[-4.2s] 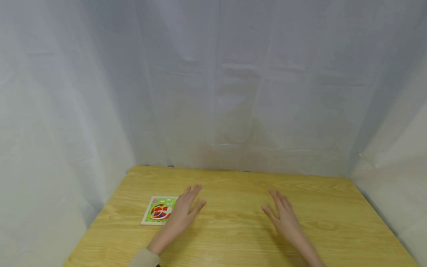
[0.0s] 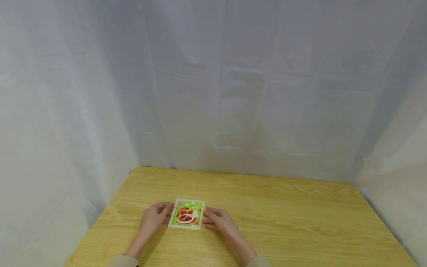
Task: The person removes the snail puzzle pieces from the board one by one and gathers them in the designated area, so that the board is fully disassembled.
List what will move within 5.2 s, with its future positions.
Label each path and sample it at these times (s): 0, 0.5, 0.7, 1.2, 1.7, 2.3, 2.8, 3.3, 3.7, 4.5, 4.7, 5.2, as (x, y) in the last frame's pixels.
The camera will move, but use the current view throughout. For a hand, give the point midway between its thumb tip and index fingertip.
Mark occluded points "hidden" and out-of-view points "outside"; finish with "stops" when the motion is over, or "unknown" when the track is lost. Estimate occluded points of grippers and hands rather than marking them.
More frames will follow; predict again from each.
wooden snail puzzle board: (187, 214) (192, 215) (194, 215) (199, 215) (205, 216) (211, 217) (217, 217) (223, 219) (226, 220) (236, 223) (237, 223) (239, 225)
green corner puzzle piece: (197, 206) (202, 207) (204, 207) (209, 207) (215, 208) (221, 208) (227, 209) (232, 211) (235, 211) (244, 214) (246, 214) (247, 216)
green puzzle piece with red tab: (188, 206) (194, 207) (196, 207) (201, 207) (206, 208) (212, 208) (218, 209) (223, 211) (226, 211) (235, 214) (237, 214) (239, 216)
left hand: (168, 203) (173, 203) (176, 204) (181, 205) (187, 206) (193, 207) (198, 206) (203, 206) (206, 208) (214, 210) (216, 210) (218, 212)
right hand: (202, 207) (207, 208) (209, 208) (214, 209) (220, 209) (226, 209) (232, 210) (238, 211) (241, 212) (250, 215) (251, 215) (253, 217)

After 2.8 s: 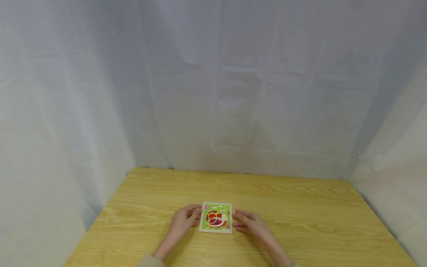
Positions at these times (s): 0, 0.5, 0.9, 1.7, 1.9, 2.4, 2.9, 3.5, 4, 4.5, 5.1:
wooden snail puzzle board: (216, 217) (222, 218) (225, 220) (235, 222) (236, 223) (238, 224) stops
green corner puzzle piece: (225, 209) (230, 210) (234, 211) (243, 213) (244, 214) (246, 215) stops
green puzzle piece with red tab: (217, 209) (222, 210) (225, 211) (234, 213) (235, 214) (237, 215) stops
left hand: (197, 206) (201, 206) (205, 208) (213, 210) (214, 210) (216, 211) (217, 212) (218, 213) (217, 211) (219, 209) (231, 217)
right hand: (231, 210) (236, 211) (240, 212) (248, 214) (250, 214) (252, 216) (253, 217) (255, 218) (255, 216) (253, 211) (248, 206)

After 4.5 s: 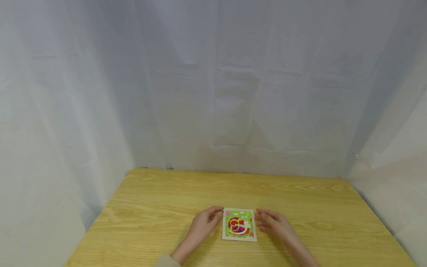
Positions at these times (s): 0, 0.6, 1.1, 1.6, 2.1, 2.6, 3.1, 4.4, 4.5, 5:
green corner puzzle piece: (248, 216) (248, 216) (248, 216) (248, 216) (248, 216) (248, 215) (248, 214) (246, 215) (246, 214) (254, 209)
left hand: (218, 208) (231, 216) (237, 225) (237, 228) stops
right hand: (252, 209) (247, 204) (245, 205) (245, 205) (244, 207) (241, 214) (241, 212) (241, 210) (242, 209) (248, 202)

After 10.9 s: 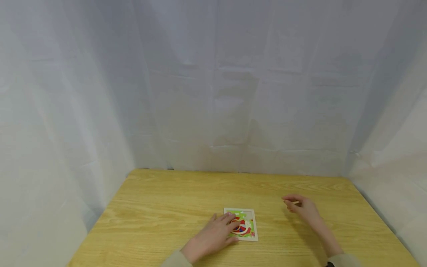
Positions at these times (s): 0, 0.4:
right hand: (276, 198) (262, 199)

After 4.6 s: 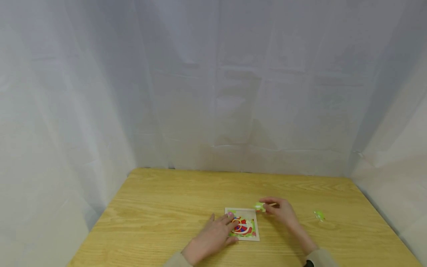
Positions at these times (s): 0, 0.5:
green puzzle piece with red tab: (260, 207) (273, 207)
right hand: (255, 201) (267, 202)

